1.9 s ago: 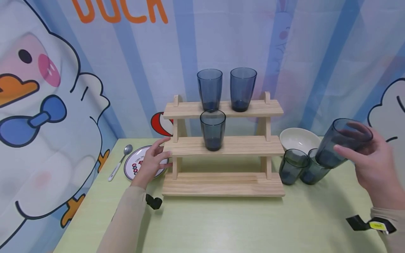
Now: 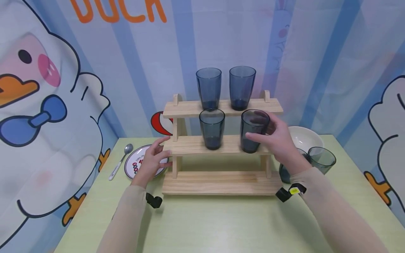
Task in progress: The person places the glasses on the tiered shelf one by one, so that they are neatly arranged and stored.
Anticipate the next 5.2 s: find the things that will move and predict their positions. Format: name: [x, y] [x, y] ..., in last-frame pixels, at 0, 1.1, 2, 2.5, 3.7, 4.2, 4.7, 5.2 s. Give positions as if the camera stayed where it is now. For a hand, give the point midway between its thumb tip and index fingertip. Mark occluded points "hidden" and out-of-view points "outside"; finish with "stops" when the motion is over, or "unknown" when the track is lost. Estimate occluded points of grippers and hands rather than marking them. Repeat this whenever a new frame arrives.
dark translucent glass: [254, 131] [243, 129] stops
right hand: [247, 122] [237, 120] [238, 120] [249, 122] [309, 134] [317, 146] [310, 154] [307, 155]

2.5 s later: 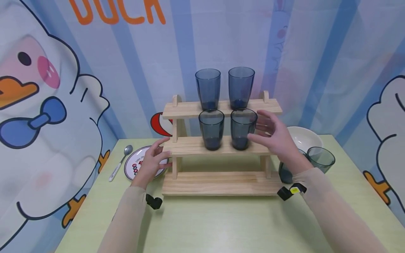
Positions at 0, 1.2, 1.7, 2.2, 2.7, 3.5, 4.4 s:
right hand: [249, 122] [308, 134] [316, 146] [309, 154] [306, 155] [307, 155] [318, 154]

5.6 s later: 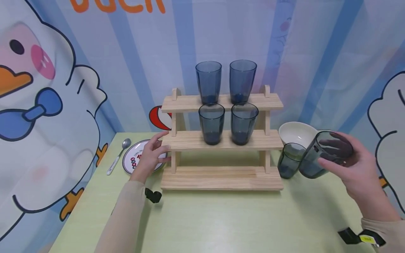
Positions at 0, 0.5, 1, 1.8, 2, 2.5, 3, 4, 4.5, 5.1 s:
dark translucent glass: [325, 154] [297, 153] [270, 158] [235, 159] [230, 160] [219, 164] [215, 165] stops
right hand: [313, 145] [287, 146] [261, 150] [230, 151] [224, 152] [214, 156] [210, 157] [218, 157] [240, 159] [275, 153]

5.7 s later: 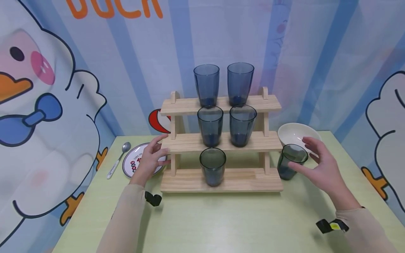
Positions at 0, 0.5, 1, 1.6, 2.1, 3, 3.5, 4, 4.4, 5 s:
dark translucent glass: [291, 162] [291, 162] [292, 161] [295, 163] [302, 164] [293, 164] [274, 164] [255, 166] [249, 166] [245, 167]
right hand: [288, 148] [286, 151] [283, 152] [286, 153] [293, 153] [284, 154] [266, 155] [249, 157] [243, 158] [239, 157]

